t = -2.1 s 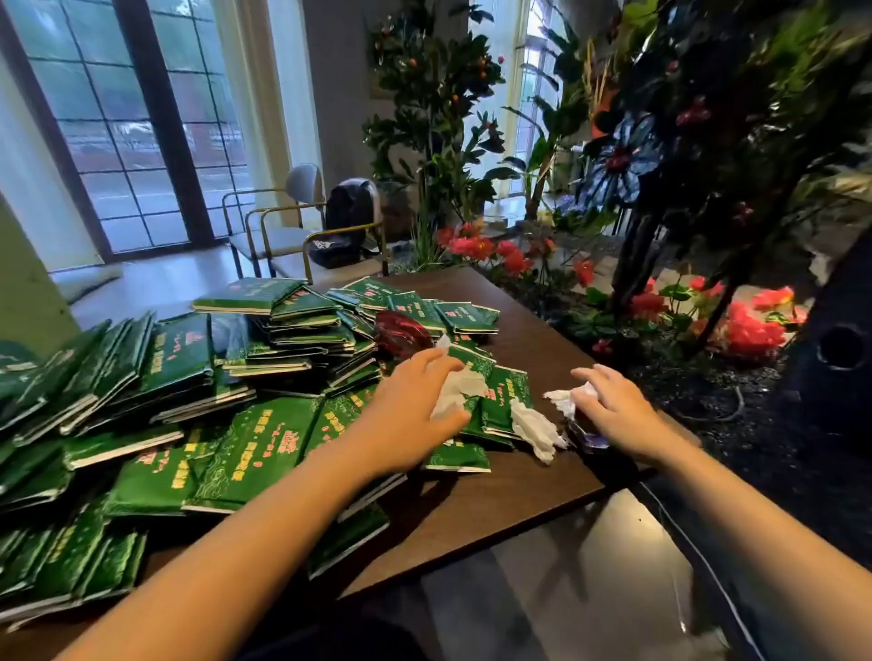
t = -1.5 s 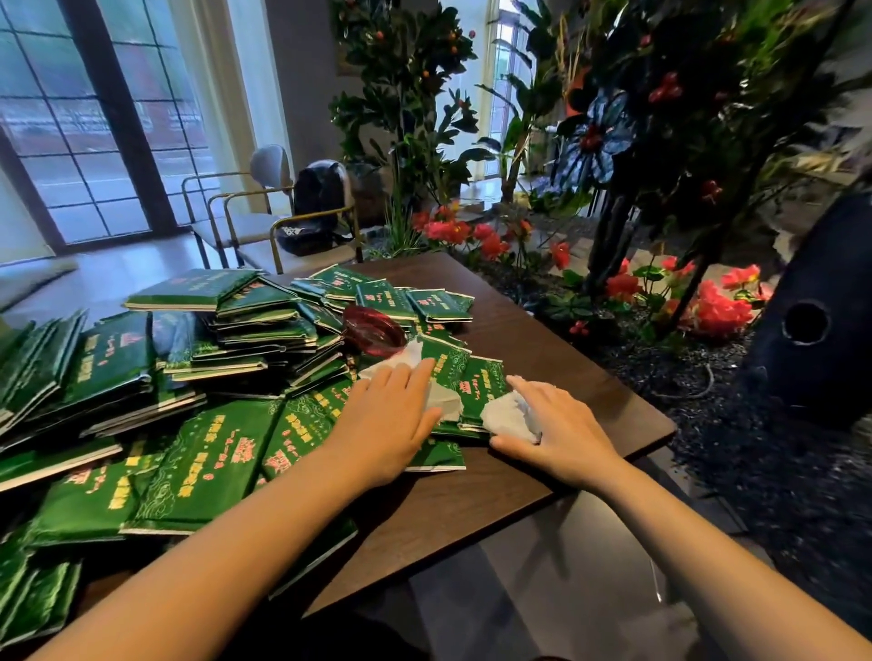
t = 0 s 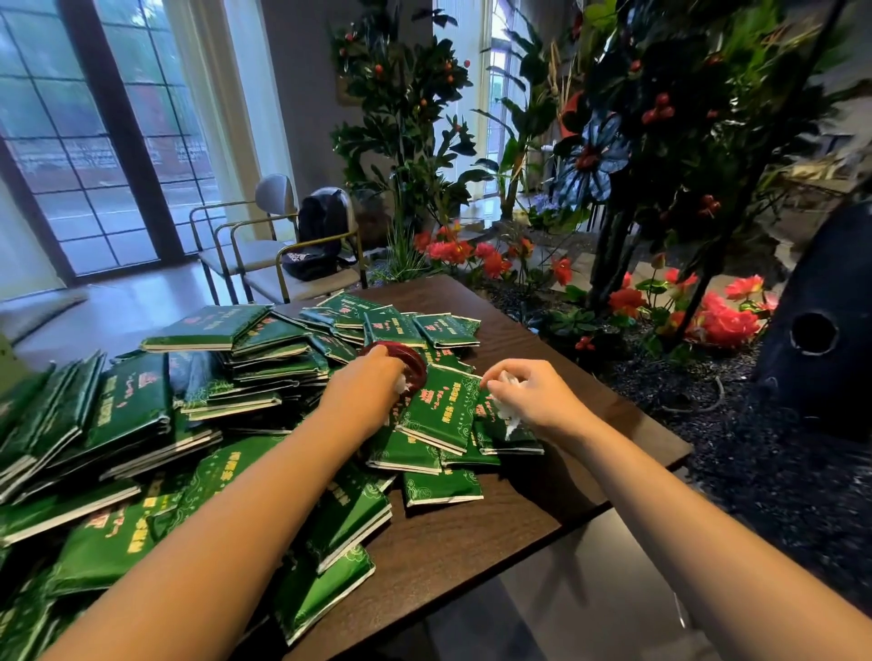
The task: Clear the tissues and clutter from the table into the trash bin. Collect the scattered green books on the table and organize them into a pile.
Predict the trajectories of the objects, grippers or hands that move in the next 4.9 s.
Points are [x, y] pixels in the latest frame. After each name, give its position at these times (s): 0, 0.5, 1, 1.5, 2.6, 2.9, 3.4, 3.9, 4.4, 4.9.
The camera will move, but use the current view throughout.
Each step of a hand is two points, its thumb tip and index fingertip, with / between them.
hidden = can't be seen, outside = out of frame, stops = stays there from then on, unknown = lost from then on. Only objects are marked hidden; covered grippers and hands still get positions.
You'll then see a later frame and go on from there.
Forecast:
crumpled white tissue: [402, 384] [434, 391] [574, 573] outside outside outside outside outside hidden hidden
wad of white tissues: [507, 406] [501, 419] [696, 644] outside outside outside outside hidden hidden hidden
dark red plastic lid: [403, 363] [472, 376] [640, 557] outside outside outside outside outside hidden hidden
left hand: [399, 379]/[394, 374] [459, 400]/[456, 387] [605, 534]/[617, 533] outside outside outside outside outside outside/[60, 641] outside
right hand: [483, 384]/[480, 391] [473, 340]/[453, 377] [667, 550]/[640, 536] outside outside outside outside outside [128, 579]/[122, 603] outside/[13, 428]

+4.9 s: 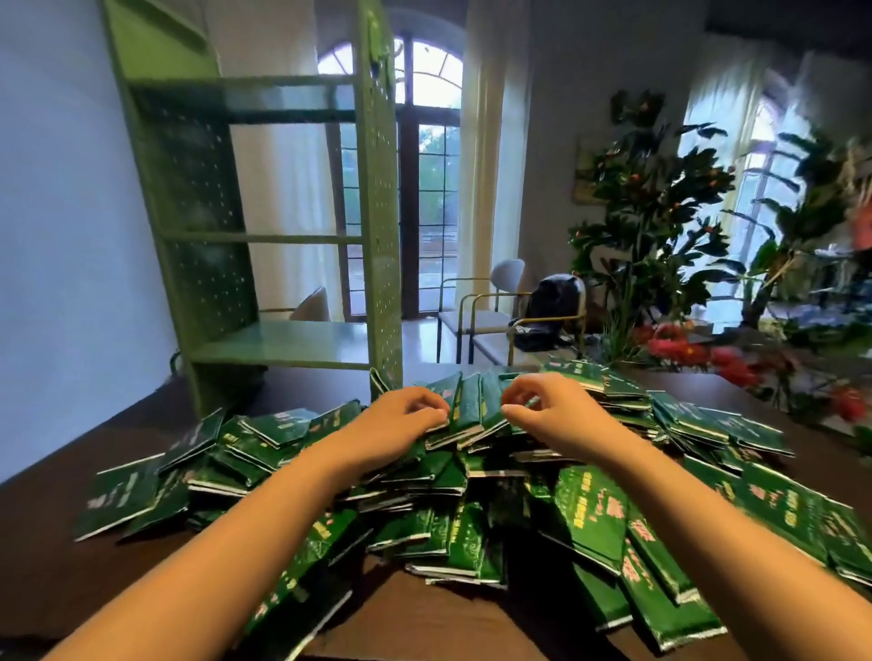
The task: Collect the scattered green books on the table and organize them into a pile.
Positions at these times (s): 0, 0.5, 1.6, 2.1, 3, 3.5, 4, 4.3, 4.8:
stack of green books: hidden [434, 393] [442, 405] [430, 417] [429, 467] [437, 478] [404, 459] [410, 468] [419, 498]
green book: hidden [479, 395] [492, 399] [482, 387] [478, 455] [445, 467] [404, 454] [410, 463] [419, 495]
left hand: [446, 409]/[455, 411] [450, 402]/[446, 388] [447, 419]/[412, 402] [435, 429]/[438, 411] [427, 427]/[451, 427] [445, 460]/[453, 449] [404, 447]/[412, 441] [408, 455]/[414, 447] [408, 470]/[421, 468]
right hand: [497, 403]/[495, 404] [469, 392]/[499, 361] [470, 419]/[503, 399] [489, 390]/[504, 385] [479, 399]/[476, 381] [461, 383]/[451, 379] [479, 426]/[484, 381] [494, 419]/[498, 393] [480, 421]/[478, 401]

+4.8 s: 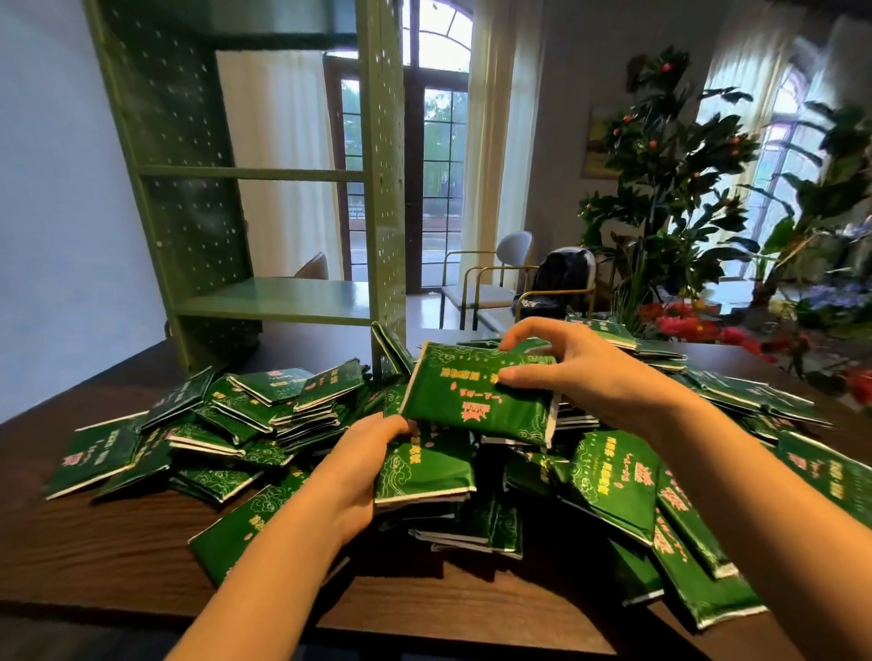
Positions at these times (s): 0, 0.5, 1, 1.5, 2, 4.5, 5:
stack of green books: [425, 461] [416, 492] [420, 504] [366, 483] [172, 534] hidden hidden
green book: [425, 458] [416, 495] hidden hidden hidden hidden hidden
green book: [480, 393] [466, 438] [452, 467] [369, 472] [172, 524] hidden hidden
green book: [245, 532] [245, 532] [245, 532] [268, 540] [290, 548] hidden hidden
left hand: [414, 430]/[428, 428] [411, 392]/[433, 395] [438, 414]/[464, 437] [376, 446]/[388, 452] [161, 500]/[193, 491] unknown
right hand: [497, 373]/[495, 352] [480, 404]/[465, 340] [444, 392]/[424, 334] [417, 377]/[397, 357] [299, 535]/[320, 498] [527, 420]/[518, 363] [537, 405]/[522, 378]

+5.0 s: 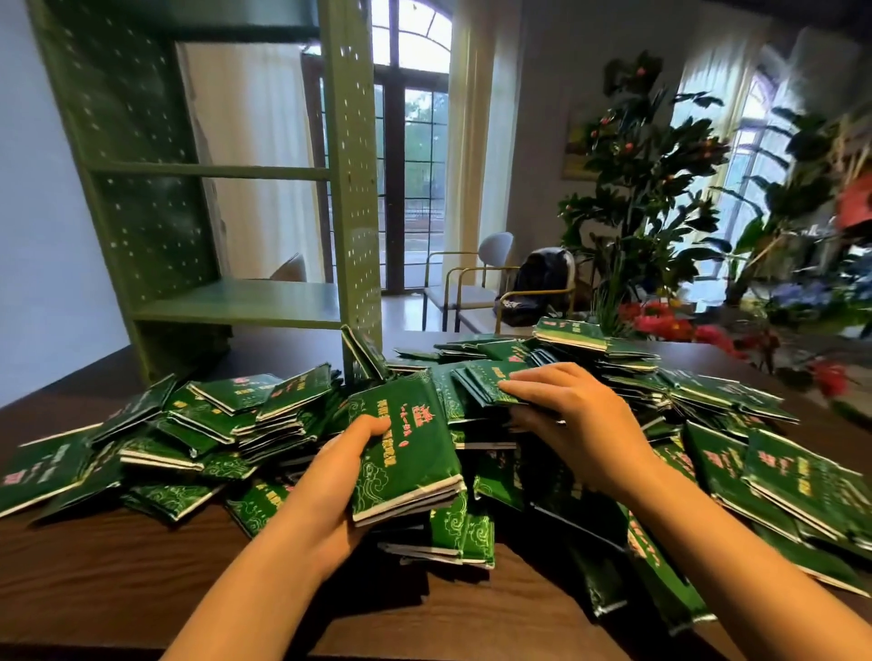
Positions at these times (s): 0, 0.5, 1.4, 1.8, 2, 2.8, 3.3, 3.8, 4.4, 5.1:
stack of green books: hidden [409, 465] [433, 479] [415, 467] [408, 455] [404, 460] [421, 484] [431, 445] stops
green book: hidden [409, 458] [433, 482] hidden hidden hidden hidden hidden hidden hidden
green book: [504, 382] [496, 403] [450, 407] [407, 432] [405, 441] [403, 447] hidden hidden hidden hidden
green book: hidden hidden hidden [482, 404] [482, 404] [492, 381] [426, 423] [427, 429] stops
right hand: [508, 409]/[493, 382] [504, 444]/[490, 409] [463, 446]/[444, 402] [432, 486]/[401, 440] [482, 417]/[449, 388] [518, 400]/[506, 361] [442, 457]/[417, 418] [482, 402]/[445, 395] [552, 346]/[564, 311] [556, 318]/[552, 317]

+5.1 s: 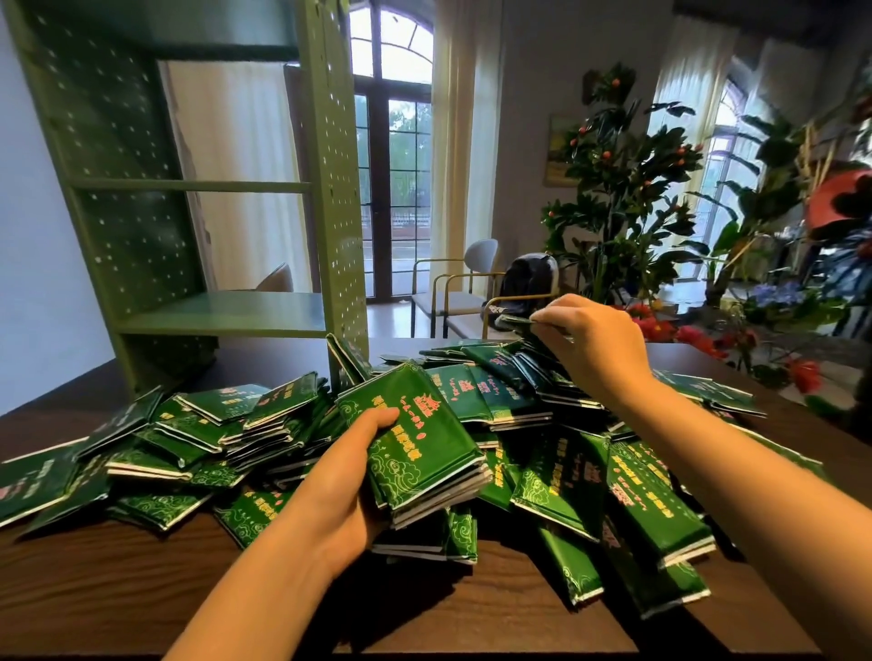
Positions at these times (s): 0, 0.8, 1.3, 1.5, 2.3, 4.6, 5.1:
stack of green books: [416, 444] [395, 484] [406, 497] [408, 497] [365, 464] hidden [362, 470]
green book: [411, 431] [393, 470] hidden hidden hidden hidden hidden
green book: [534, 328] [433, 353] [419, 460] [409, 482] [360, 450] hidden hidden
green book: hidden hidden hidden hidden [446, 393] hidden [359, 450]
green book: hidden hidden hidden hidden hidden [483, 399] [450, 379]
left hand: [397, 429]/[413, 456] [378, 423]/[413, 453] [384, 407]/[407, 438] [378, 408]/[435, 457] [340, 435]/[359, 446] unknown
right hand: [532, 322]/[529, 321] [467, 351]/[468, 307] [427, 397]/[422, 380] [405, 419]/[398, 398] [460, 422]/[460, 369] [481, 434]/[474, 395] [500, 380]/[486, 365]

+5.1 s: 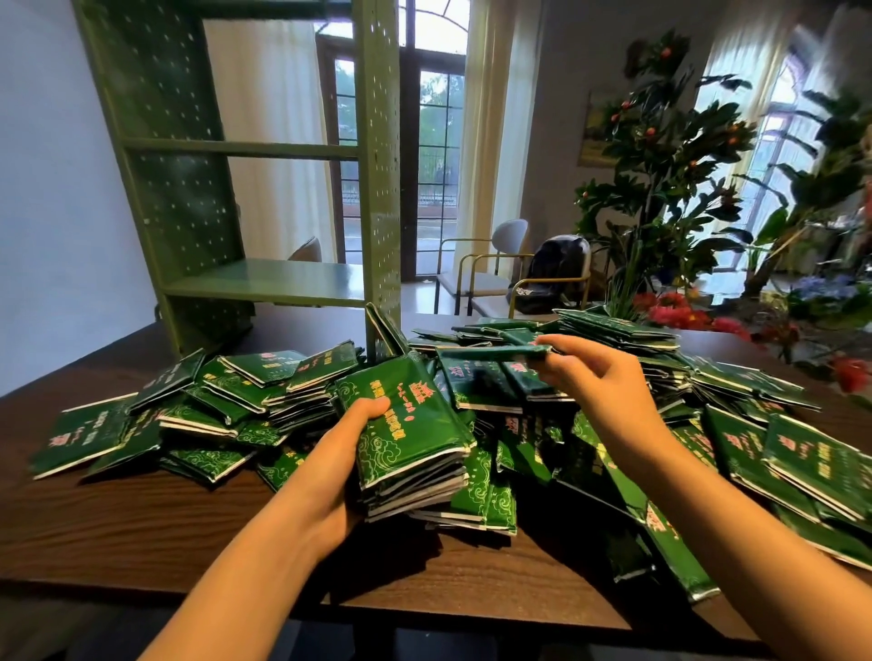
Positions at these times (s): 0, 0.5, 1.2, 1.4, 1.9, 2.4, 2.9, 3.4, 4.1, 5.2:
stack of green books: [406, 436] [406, 438] [365, 468] [335, 469] [284, 452] [276, 433] [272, 447] [258, 456] stops
green book: [493, 352] [490, 357] [394, 439] [347, 459] [288, 459] [283, 481] [281, 485] [253, 467] [249, 463] [247, 461]
left hand: [397, 407]/[422, 425] [365, 408]/[360, 411] [347, 436]/[369, 434] [294, 415]/[348, 422] [301, 465]/[282, 402] [300, 484]/[257, 401] [304, 471]/[271, 420] [242, 435]/[260, 417] stops
right hand: [546, 355]/[531, 340] [524, 370]/[535, 326] [386, 382]/[379, 364] [343, 404]/[333, 384] [281, 407]/[328, 344] [292, 411]/[310, 363] [298, 383]/[277, 389] [408, 374]/[410, 371] [414, 382]/[414, 346] [408, 388]/[427, 363]

